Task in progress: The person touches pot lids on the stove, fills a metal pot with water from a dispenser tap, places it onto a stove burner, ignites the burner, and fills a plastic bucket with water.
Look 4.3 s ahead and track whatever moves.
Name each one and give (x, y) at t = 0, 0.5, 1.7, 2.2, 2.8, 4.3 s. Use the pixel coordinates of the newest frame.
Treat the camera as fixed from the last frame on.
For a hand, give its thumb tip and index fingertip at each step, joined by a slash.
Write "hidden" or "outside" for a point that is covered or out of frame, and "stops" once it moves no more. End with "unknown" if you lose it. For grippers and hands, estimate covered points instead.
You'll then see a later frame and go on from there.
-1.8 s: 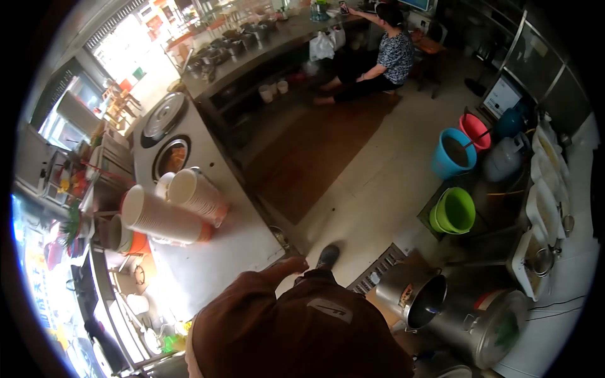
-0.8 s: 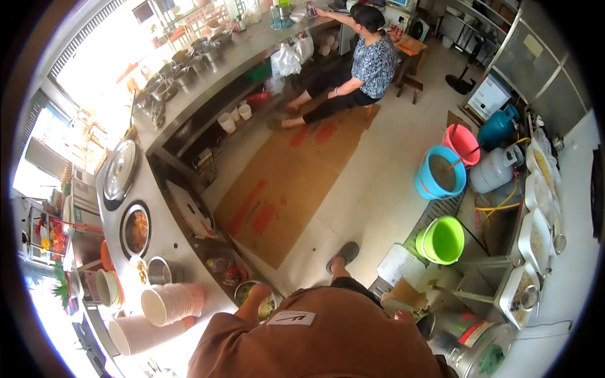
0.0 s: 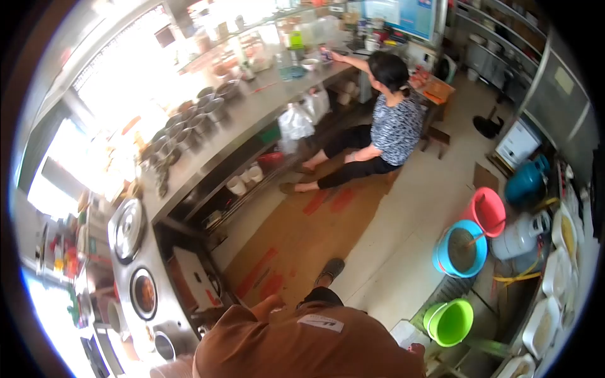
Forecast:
left hand: (279, 306)/(276, 305) (318, 207)/(318, 210) (389, 224)/(387, 225) (396, 222)/(396, 223) (380, 235)/(382, 232) (391, 251)/(393, 251)
right hand: (403, 348)/(405, 350) (376, 307)/(374, 309) (357, 355)/(356, 356) (301, 304)/(297, 303) (326, 341)/(324, 340) (291, 320)/(289, 318)

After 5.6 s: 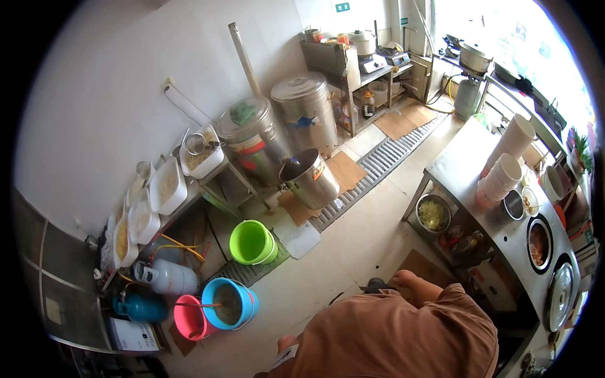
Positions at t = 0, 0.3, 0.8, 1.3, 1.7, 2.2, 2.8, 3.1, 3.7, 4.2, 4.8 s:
left hand: (297, 338)/(293, 341) (293, 333)/(293, 336) (293, 334)/(294, 337) (296, 335)/(293, 336) (296, 337)/(293, 338) (303, 349)/(298, 350) (303, 343)/(303, 346) (304, 341)/(305, 343) (301, 340)/(304, 341) (296, 338)/(299, 340) (296, 338)/(298, 339)

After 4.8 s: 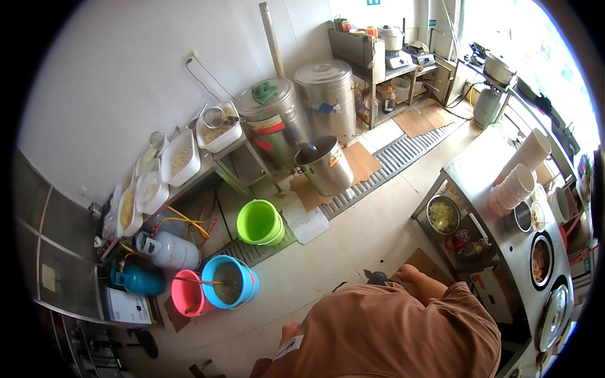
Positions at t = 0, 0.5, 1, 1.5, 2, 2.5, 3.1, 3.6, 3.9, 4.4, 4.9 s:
left hand: (296, 323)/(298, 324) (298, 323)/(300, 325) (303, 326)/(303, 326) (303, 324)/(303, 324) (301, 323)/(302, 321) (300, 319)/(301, 322) (297, 315)/(300, 317) (295, 318)/(298, 321) (291, 318)/(293, 320) (284, 324)/(287, 327) (287, 337)/(288, 338)
right hand: (397, 274)/(399, 274) (400, 277)/(402, 276) (401, 276)/(403, 276) (401, 274)/(403, 274) (399, 274)/(401, 274) (398, 273)/(399, 273) (397, 271)/(399, 273) (394, 273)/(395, 275) (391, 279)/(392, 281) (384, 284)/(386, 284) (371, 281)/(374, 280)

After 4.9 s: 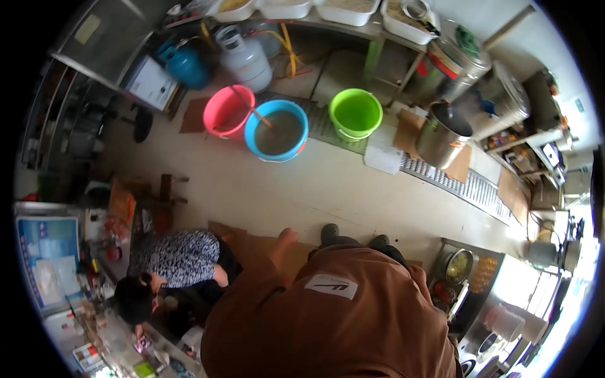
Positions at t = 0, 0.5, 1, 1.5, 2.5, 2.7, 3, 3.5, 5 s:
left hand: (297, 236)/(295, 238) (329, 226)/(326, 229) (387, 197)/(383, 198) (401, 182)/(396, 185) (462, 112)/(458, 113) (460, 113)/(456, 113) (454, 113)/(449, 113) (444, 105)/(442, 103) (423, 118)/(424, 121)
right hand: (408, 268)/(408, 268) (427, 253)/(425, 255) (450, 249)/(447, 251) (452, 246)/(450, 248) (484, 181)/(482, 183) (485, 185)/(483, 185) (478, 184)/(476, 184) (472, 172)/(471, 172) (468, 137)/(465, 138)

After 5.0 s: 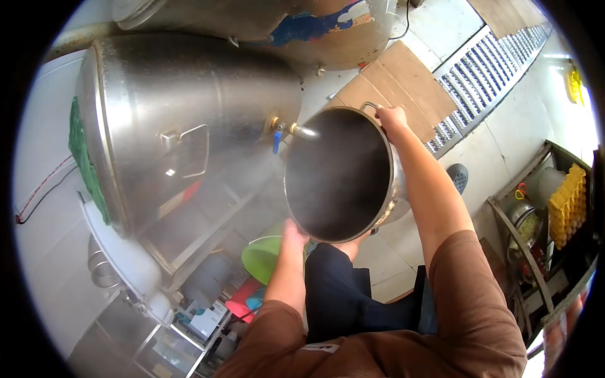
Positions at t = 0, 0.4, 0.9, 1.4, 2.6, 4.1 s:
open stainless steel stockpot: (341, 175) (383, 191) (519, 178) hidden hidden hidden
left hand: (299, 212)/(306, 208) (325, 210)/(333, 207) (495, 164)/(499, 166) unknown
right hand: (378, 107)/(379, 117) (447, 144)/(444, 151) (588, 184)/(586, 188) unknown

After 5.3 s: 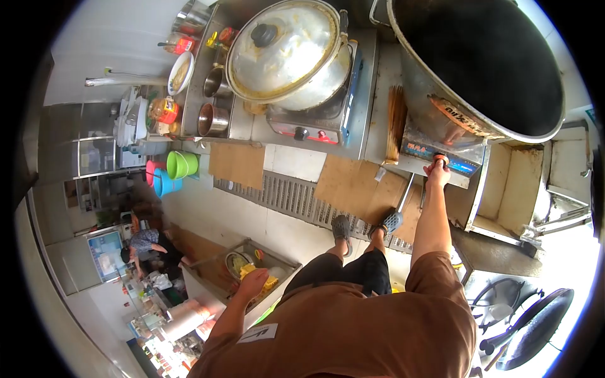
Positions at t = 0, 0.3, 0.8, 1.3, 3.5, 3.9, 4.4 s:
left hand: (267, 275)/(266, 272) (269, 282)/(268, 279) (281, 279)/(281, 276) (287, 289)/(289, 287) (291, 264)/(290, 263) (287, 264)/(287, 260) (294, 263)/(293, 260)
right hand: (440, 158)/(438, 161) (440, 160)/(437, 162) (431, 167)/(443, 166) (431, 163)/(446, 166) (445, 314)/(447, 315) (439, 316)/(438, 314) (436, 316)/(433, 313)

